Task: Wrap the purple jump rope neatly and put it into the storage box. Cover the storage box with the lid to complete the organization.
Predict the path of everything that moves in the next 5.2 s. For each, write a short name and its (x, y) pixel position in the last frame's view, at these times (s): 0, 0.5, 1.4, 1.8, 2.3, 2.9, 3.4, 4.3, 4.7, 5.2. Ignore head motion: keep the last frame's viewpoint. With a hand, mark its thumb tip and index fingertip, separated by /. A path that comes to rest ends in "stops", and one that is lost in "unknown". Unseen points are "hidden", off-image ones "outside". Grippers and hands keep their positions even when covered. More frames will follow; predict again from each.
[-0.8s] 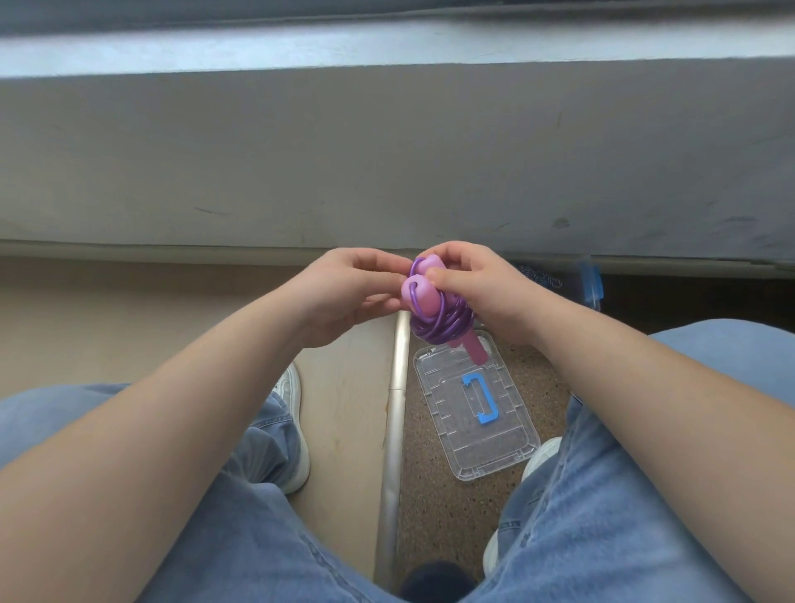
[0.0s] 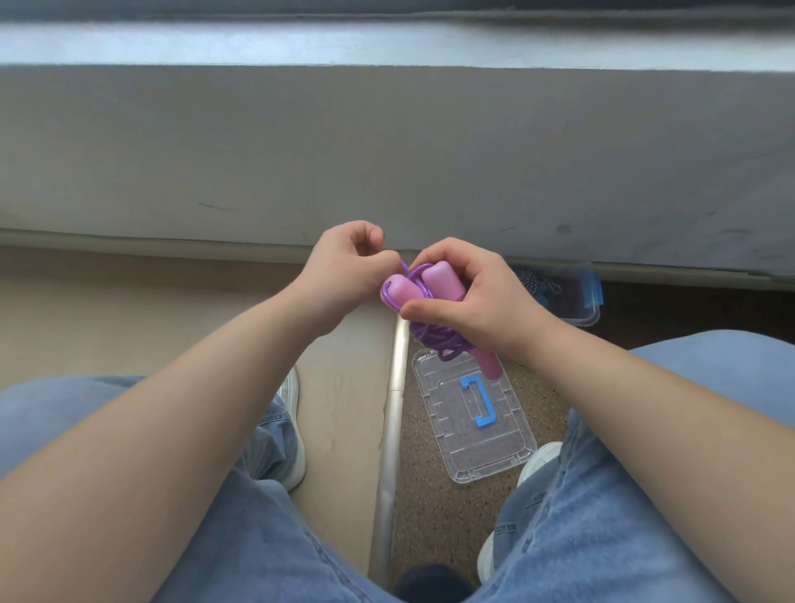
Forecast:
purple jump rope with pink handles: (437, 317) (440, 327) (439, 332) (460, 331) (484, 304) (502, 312) (501, 302) stops
clear lid with blue handle: (473, 407) (473, 407) (473, 407) (473, 407) (473, 407) (473, 407) (473, 407) (470, 401) (466, 395) (479, 364)
left hand: (387, 266)/(380, 248) (409, 303)/(425, 300) (397, 286)/(398, 280) (440, 298)/(442, 276) (473, 247)/(468, 245) (493, 262)/(488, 260) (482, 274)/(485, 260) (452, 356)/(456, 358) (445, 332)/(445, 346) (429, 321)/(430, 329)
right hand: (400, 309)/(415, 276) (400, 340)/(416, 291) (404, 327)/(420, 282) (433, 302)/(445, 281) (470, 262)/(478, 247) (490, 276)/(504, 264) (505, 256)/(511, 265) (506, 387)/(513, 370) (495, 374)/(494, 371) (465, 351)/(474, 350)

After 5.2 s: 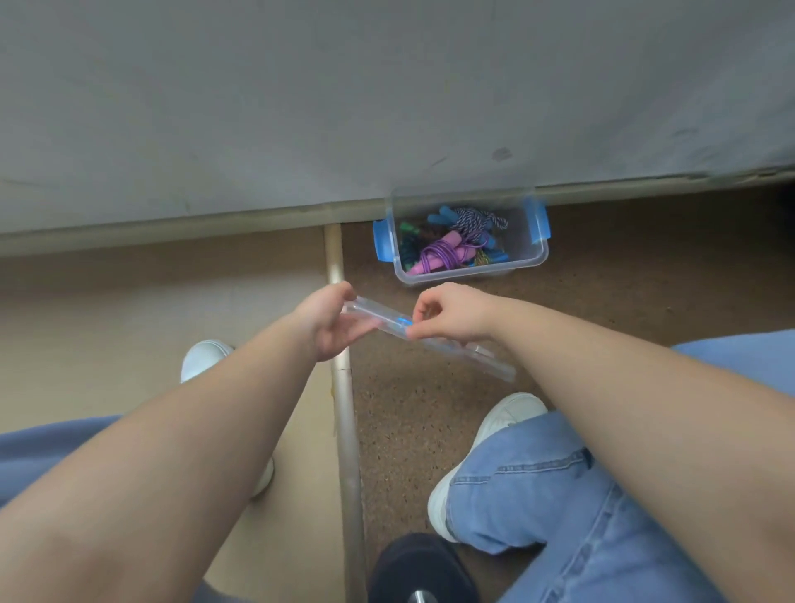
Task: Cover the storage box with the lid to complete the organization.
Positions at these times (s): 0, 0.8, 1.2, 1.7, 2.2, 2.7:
clear lid with blue handle: (425, 336) (416, 296) (458, 245) (464, 231) (463, 232) (456, 231)
left hand: (358, 299)/(363, 305) (328, 323)/(325, 302) (386, 271)/(389, 267) (403, 247)/(400, 246) (404, 236)/(369, 223) (391, 237)/(376, 224)
right hand: (405, 331)/(416, 326) (504, 300)/(511, 288) (546, 248)/(544, 231) (547, 225)/(538, 211) (536, 236)/(562, 203) (536, 227)/(542, 204)

